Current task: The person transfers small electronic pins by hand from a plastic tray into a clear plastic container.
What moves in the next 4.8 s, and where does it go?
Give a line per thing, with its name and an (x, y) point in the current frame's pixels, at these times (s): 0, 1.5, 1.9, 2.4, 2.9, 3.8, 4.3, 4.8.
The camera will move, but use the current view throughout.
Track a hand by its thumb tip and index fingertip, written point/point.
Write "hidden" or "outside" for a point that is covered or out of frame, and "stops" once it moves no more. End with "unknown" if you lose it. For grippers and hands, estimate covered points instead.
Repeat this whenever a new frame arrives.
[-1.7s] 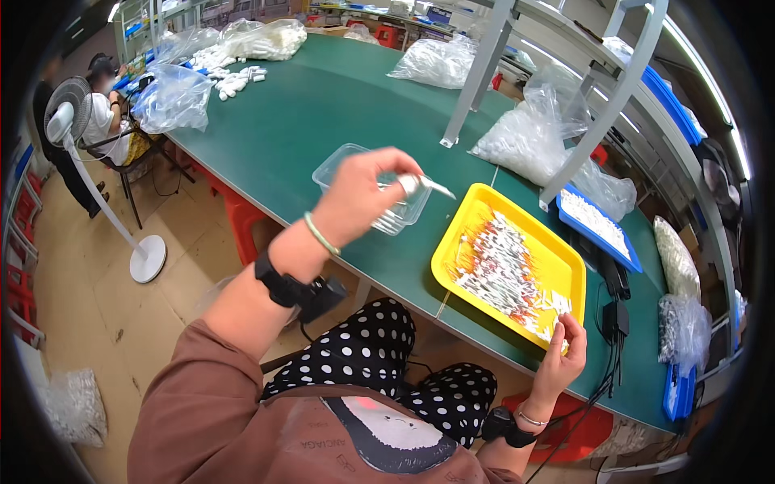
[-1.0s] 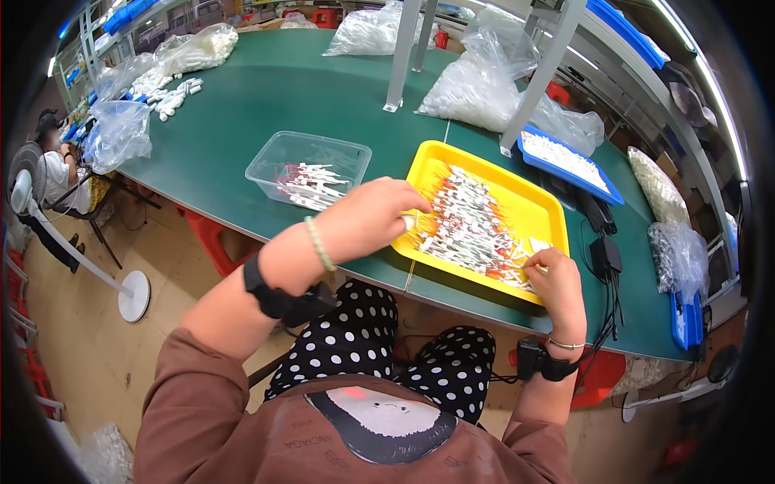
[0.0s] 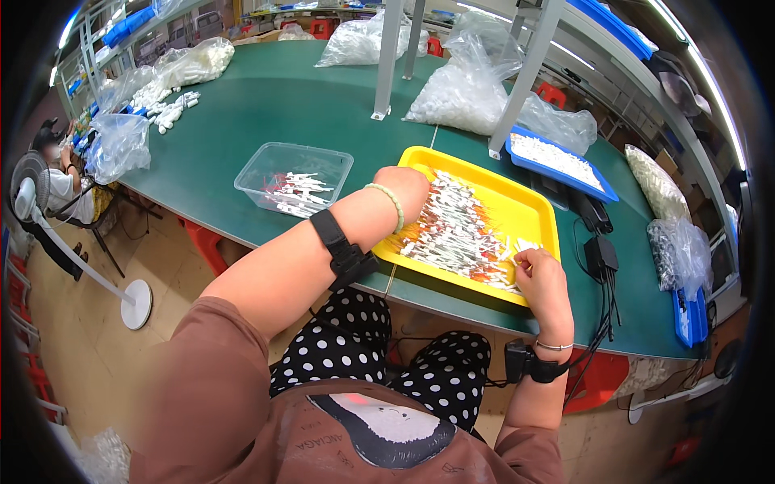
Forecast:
white pin with red wires: hidden hidden (452, 237) (445, 281) (442, 292) (430, 286) (420, 276) hidden
small white sleeve: hidden (520, 255) (501, 251) (455, 282) (449, 292) (438, 289) (439, 285) hidden
left hand: (409, 208)/(409, 199) (419, 209)/(427, 204) (440, 241)/(448, 233) (431, 283)/(437, 275) (427, 293)/(435, 284) (416, 280)/(424, 276) (401, 262)/(408, 264) (313, 175)/(324, 160)
right hand: (521, 267)/(523, 262) (522, 262)/(526, 260) (500, 268)/(504, 255) (459, 292)/(461, 280) (450, 299)/(453, 289) (441, 297)/(445, 285) (442, 296)/(452, 276) (513, 276)/(518, 263)

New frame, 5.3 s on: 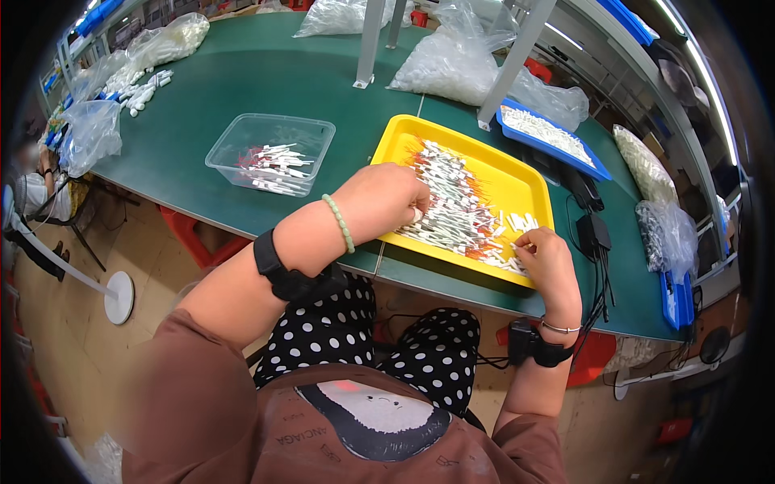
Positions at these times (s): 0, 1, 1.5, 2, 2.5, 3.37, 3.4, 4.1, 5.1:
white pin with red wires: hidden (434, 238) (432, 246) (432, 253) (428, 262) hidden hidden hidden hidden
small white sleeve: (515, 247) (471, 243) (456, 254) (444, 257) (439, 265) hidden hidden hidden hidden
small white sleeve: hidden hidden hidden hidden hidden hidden hidden (531, 223) (453, 236)
left hand: (406, 213)/(417, 211) (418, 242)/(423, 238) (419, 248)/(425, 246) (415, 253)/(426, 244) (411, 266)/(425, 252) (262, 142)/(269, 133) (260, 142)/(266, 132) (395, 208)/(405, 202) (434, 250)/(440, 235)
right hand: (520, 251)/(523, 247) (474, 249)/(478, 238) (465, 264)/(465, 255) (443, 268)/(452, 255) (441, 267)/(445, 259) (512, 254)/(517, 242) (512, 255)/(515, 244) (530, 236)/(532, 225) (453, 243)/(452, 242)

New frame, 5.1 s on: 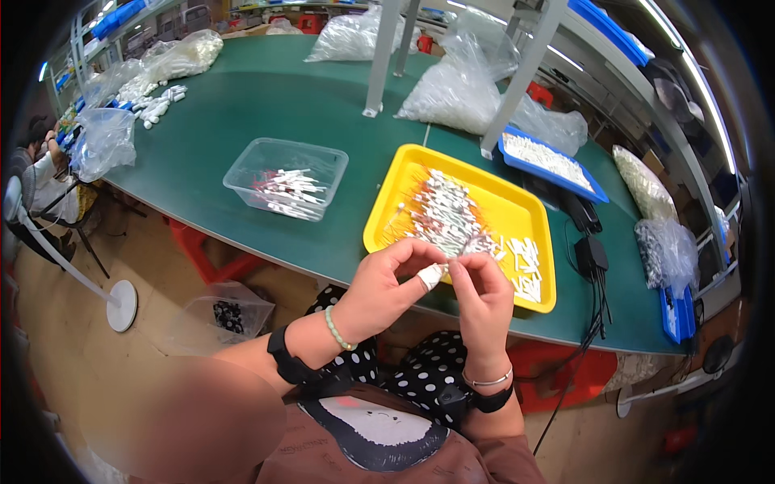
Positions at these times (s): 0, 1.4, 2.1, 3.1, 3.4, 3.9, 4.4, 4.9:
white pin with red wires: (444, 265) (422, 263) (420, 276) hidden hidden hidden hidden hidden
small white sleeve: (454, 260) (442, 271) (429, 282) hidden hidden hidden hidden hidden
small white sleeve: hidden hidden hidden hidden hidden (509, 259) (481, 254) (452, 271)
left hand: (437, 273)/(443, 259) (408, 250)/(416, 251) (407, 273)/(416, 271) (263, 162)/(262, 148) (390, 225)/(400, 213) (402, 237)/(409, 228) (414, 273)/(425, 250) (408, 260)/(422, 251)
right hand: (454, 267)/(453, 266) (445, 283)/(451, 269) (432, 295)/(433, 289) (514, 272)/(518, 259) (515, 272)/(517, 268) (516, 263)/(518, 261) (485, 263)/(484, 252) (457, 283)/(456, 269)

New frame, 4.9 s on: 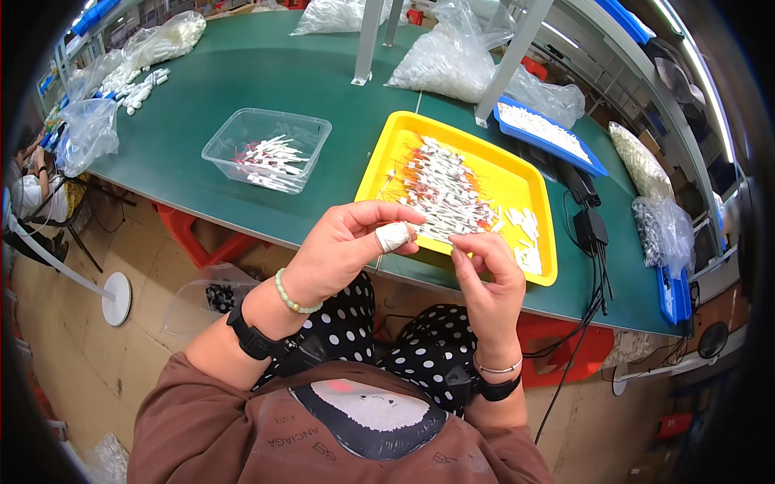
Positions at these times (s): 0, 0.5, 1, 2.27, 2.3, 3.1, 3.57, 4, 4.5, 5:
white pin with red wires: (423, 232) (421, 240) (422, 240) (441, 250) (443, 250) hidden hidden hidden hidden hidden
small white sleeve: (451, 241) (436, 247) (435, 248) hidden hidden hidden hidden hidden hidden hidden
white pin with red wires: hidden hidden hidden hidden hidden hidden hidden (417, 186) (426, 216) (424, 224)
small white sleeve: hidden hidden hidden hidden hidden hidden hidden (497, 219) (474, 219) (460, 235)
left hand: (404, 230)/(418, 220) (404, 229)/(425, 226) (405, 231)/(425, 230) (422, 249)/(437, 248) (424, 249)/(439, 249) (337, 169)/(350, 152) (392, 199)/(403, 196) (392, 194)/(401, 182) (404, 226)/(420, 210) (400, 232)/(413, 220)
right hand: (456, 254)/(455, 239) (438, 262)/(442, 245) (438, 258)/(446, 254) (445, 261)/(449, 254) (448, 260)/(451, 255) (516, 246)/(515, 241) (519, 250)/(522, 246) (501, 232)/(503, 219) (479, 234)/(478, 216) (468, 248)/(464, 232)

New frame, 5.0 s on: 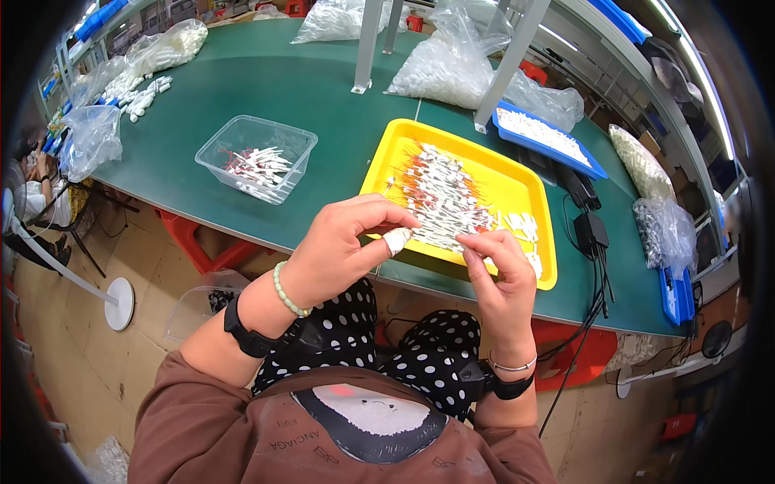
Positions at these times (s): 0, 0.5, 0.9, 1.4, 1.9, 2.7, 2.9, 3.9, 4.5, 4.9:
white pin with red wires: (421, 231) (427, 250) (415, 254) hidden hidden hidden hidden hidden hidden hidden
small white sleeve: (458, 241) (435, 255) (428, 260) hidden hidden hidden hidden hidden hidden hidden
small white sleeve: hidden hidden hidden hidden (517, 231) (452, 254) (440, 262) hidden hidden hidden
left hand: (398, 239)/(410, 227) (408, 250)/(419, 244) (397, 254)/(404, 246) (310, 166)/(323, 152) (392, 218)/(399, 212) (395, 255)/(409, 246) (406, 264)/(418, 249) (257, 144)/(267, 130) (386, 221)/(396, 219) (388, 222)/(395, 220)
right hand: (466, 254)/(462, 238) (439, 265)/(436, 247) (430, 266)/(435, 251) (509, 256)/(513, 244) (519, 240)/(522, 231) (459, 263)/(457, 255) (446, 269)/(445, 259) (511, 255)/(514, 247) (522, 244)/(525, 235) (525, 238)/(527, 233)

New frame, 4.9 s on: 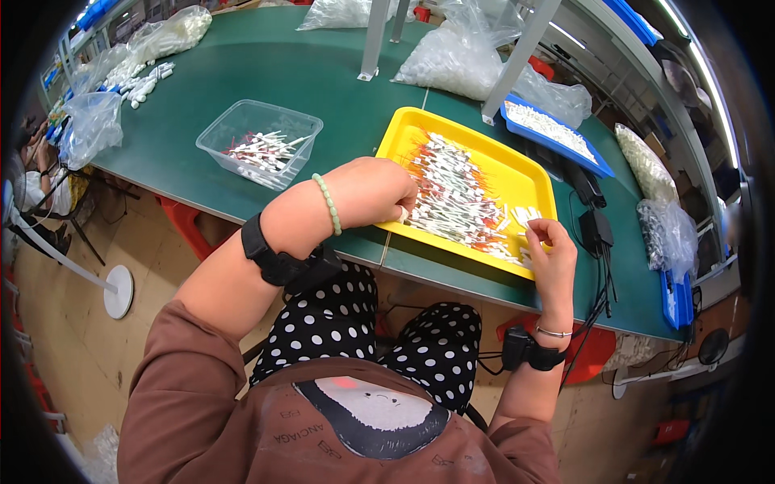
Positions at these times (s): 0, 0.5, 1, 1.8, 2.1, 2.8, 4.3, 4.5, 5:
white pin with red wires: hidden (432, 206) (433, 233) (430, 247) (431, 243) (424, 254) hidden hidden hidden
small white sleeve: (528, 225) (483, 225) (465, 240) (439, 252) (447, 248) (439, 258) hidden hidden hidden
left hand: (394, 210)/(401, 209) (412, 213)/(424, 203) (404, 238)/(419, 226) (410, 246)/(422, 232) (410, 244)/(420, 228) (406, 252)/(416, 214) (375, 185)/(394, 174) (415, 217)/(422, 214) (400, 202)/(412, 199)
right hand: (532, 233)/(534, 227) (488, 235)/(488, 224) (471, 251)/(472, 239) (445, 258)/(450, 247) (449, 256)/(460, 244) (443, 266)/(454, 261) (521, 240)/(523, 236) (522, 234)/(524, 227) (524, 232)/(526, 226)

